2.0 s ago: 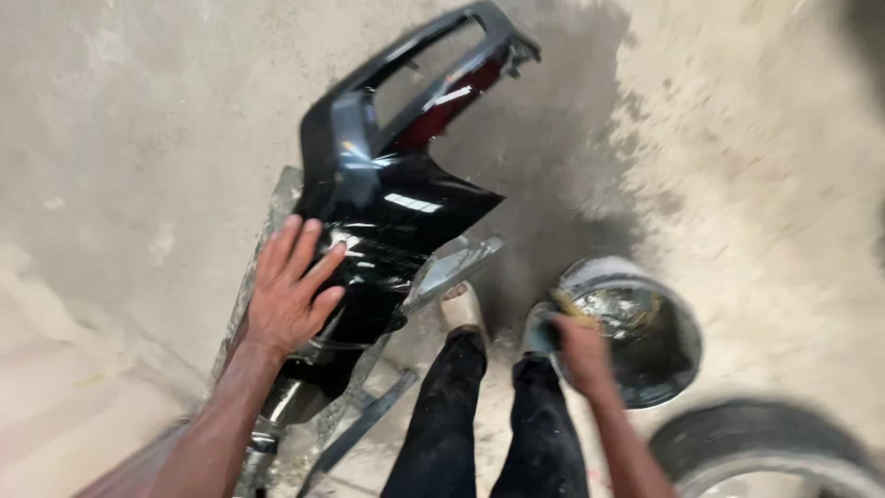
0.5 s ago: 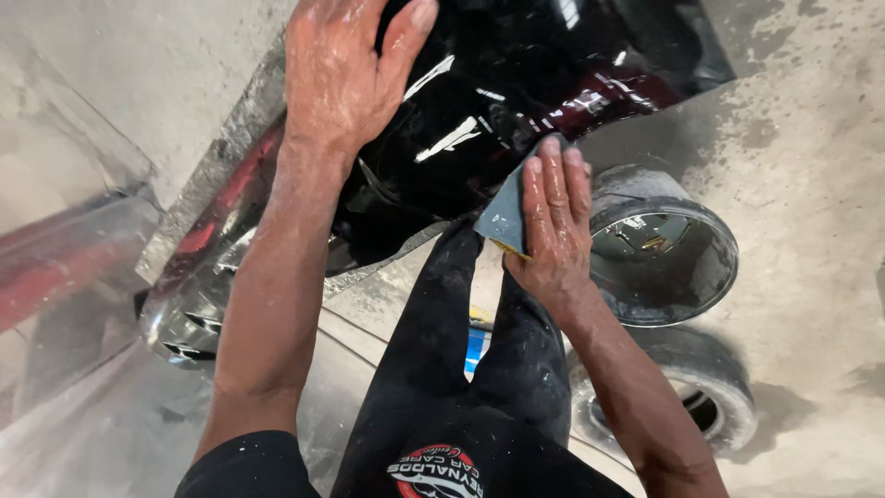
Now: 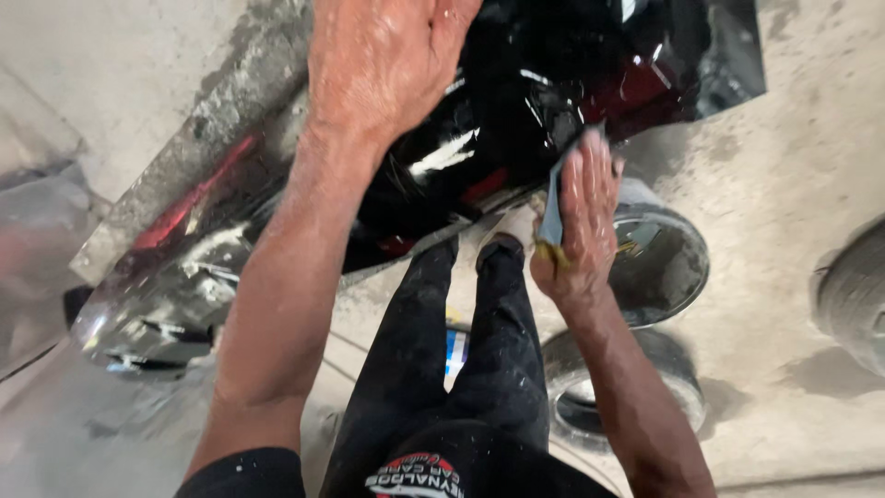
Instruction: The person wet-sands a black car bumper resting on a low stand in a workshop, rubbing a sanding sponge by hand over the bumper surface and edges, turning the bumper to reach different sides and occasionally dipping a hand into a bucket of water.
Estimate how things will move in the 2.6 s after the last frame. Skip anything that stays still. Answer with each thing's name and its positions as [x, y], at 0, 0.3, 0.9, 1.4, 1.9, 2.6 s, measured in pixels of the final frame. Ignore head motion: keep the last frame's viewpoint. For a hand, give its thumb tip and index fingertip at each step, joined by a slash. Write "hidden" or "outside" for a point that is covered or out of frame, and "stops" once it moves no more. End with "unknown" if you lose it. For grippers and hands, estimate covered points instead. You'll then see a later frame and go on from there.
folded grey and yellow sandpaper: [559, 205] [525, 157] [565, 133] [658, 164] [598, 81] [605, 109]
glossy black car bumper: [428, 130] [417, 138] [390, 155] [403, 159] [426, 159] [417, 160]
right hand: [539, 201]/[570, 136] [522, 173]/[551, 106] [549, 122]/[588, 46] [655, 157]/[676, 82] [583, 124]/[641, 50] [581, 112]/[650, 28]

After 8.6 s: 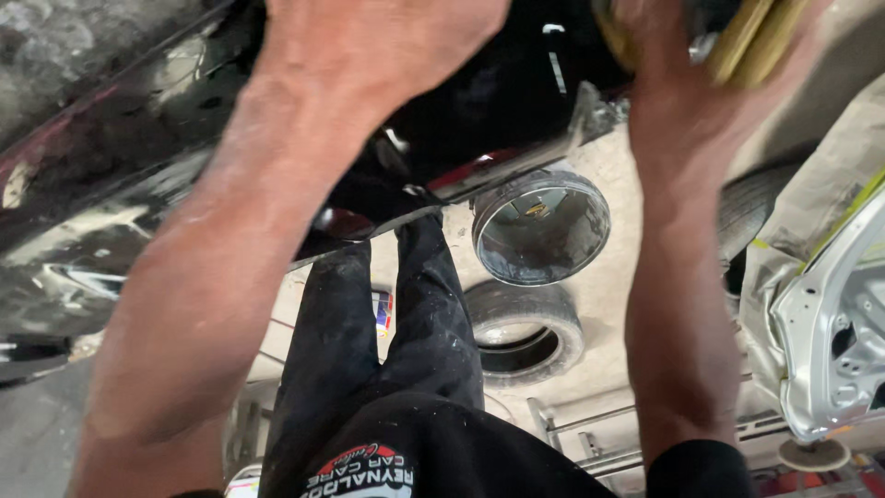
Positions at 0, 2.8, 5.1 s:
folded grey and yellow sandpaper: [733, 35] [644, 190] [524, 120]
right hand: [635, 72]/[750, 36] [620, 179]/[648, 159] [498, 157]/[545, 86]

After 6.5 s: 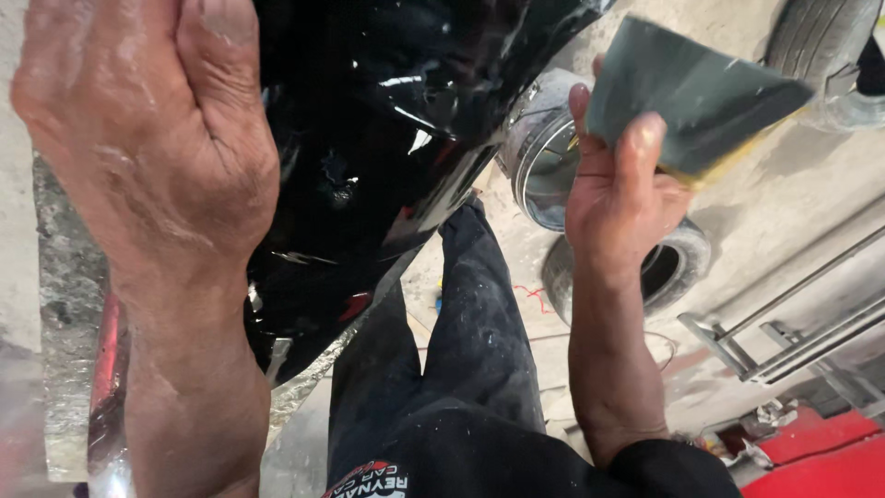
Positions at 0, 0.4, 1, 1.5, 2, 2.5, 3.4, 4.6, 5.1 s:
folded grey and yellow sandpaper: [689, 100] [588, 105] [606, 105] [571, 135] [639, 77] [579, 146] [579, 166] [583, 127] [562, 90]
glossy black car bumper: [353, 166] [352, 164] [359, 176] [389, 156] [387, 156] [380, 153] hidden [327, 203] [324, 203]
left hand: [216, 67]/outside [228, 76]/outside [276, 112]/outside [314, 75]/outside [323, 69]/outside [331, 63]/outside unknown
right hand: [638, 125]/[680, 68] [523, 107]/[558, 76] [548, 103]/[582, 72] [514, 126]/[554, 100] [560, 94]/[566, 78] [513, 126]/[543, 120] [495, 149]/[537, 134] [491, 124]/[546, 84] [481, 136]/[525, 71]

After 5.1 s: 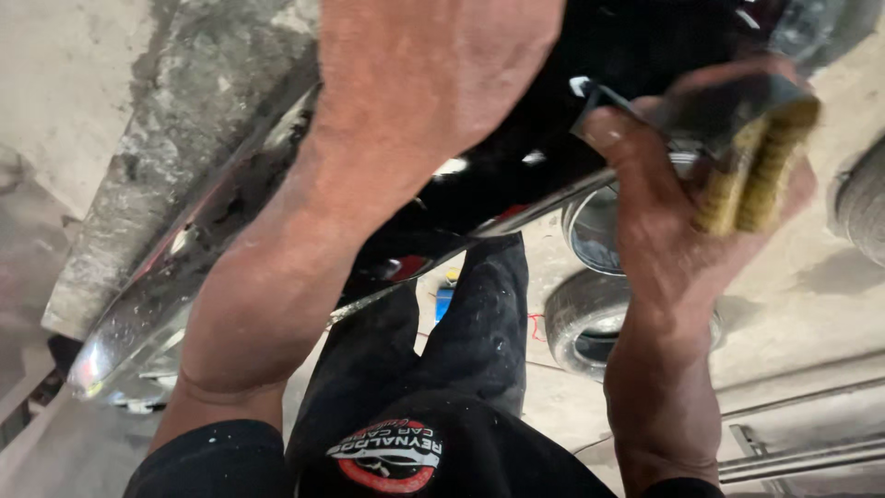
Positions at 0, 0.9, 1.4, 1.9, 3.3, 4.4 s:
folded grey and yellow sandpaper: [726, 136] [575, 205] [492, 180] [609, 199] [669, 89] [685, 132]
glossy black car bumper: [444, 162] [442, 161] [434, 160] [446, 160] [428, 113] [549, 121]
right hand: [613, 152]/[693, 103] [550, 209]/[604, 163] [516, 193]/[556, 142] [579, 172]/[628, 111] [652, 89]/[692, 46] [655, 137]/[732, 87]

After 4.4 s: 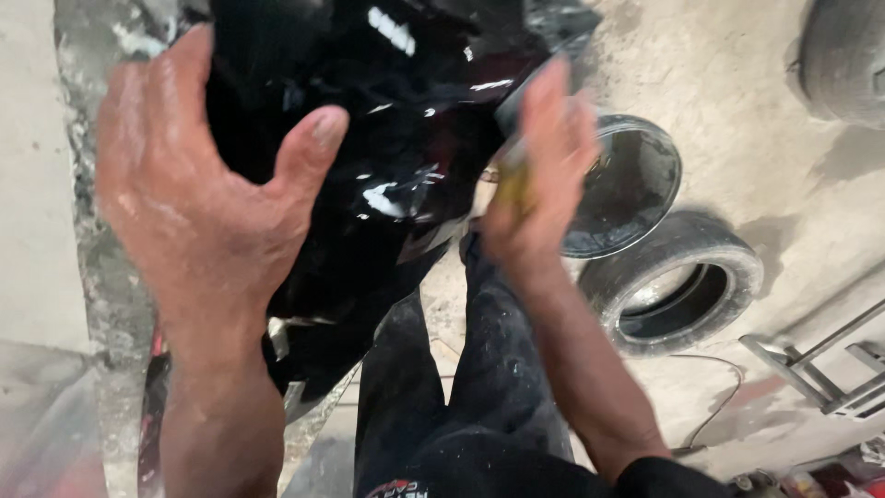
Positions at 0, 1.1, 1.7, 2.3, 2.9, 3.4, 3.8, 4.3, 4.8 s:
folded grey and yellow sandpaper: [517, 145] [570, 174] [583, 143] [562, 170] [610, 120] [607, 107] [602, 103] [576, 100] [467, 115]
glossy black car bumper: [359, 208] [357, 213] [355, 213] [352, 214] [350, 222] [316, 222] [327, 227] [307, 240] [308, 236]
left hand: [311, 164]/[219, 80] [309, 174]/[219, 84] [319, 177]/[221, 75] [314, 176]/[222, 84] [307, 182]/[216, 90] [301, 152]/[210, 64] [289, 154]/[216, 90] [269, 136]/[210, 107] [271, 125]/[205, 65]
right hand: [502, 157]/[526, 96] [523, 185]/[545, 152] [512, 137]/[530, 131] [518, 133]/[540, 126] [523, 130]/[539, 130] [520, 112]/[577, 79] [508, 112]/[552, 82] [481, 116]/[518, 77] [448, 121]/[479, 82]

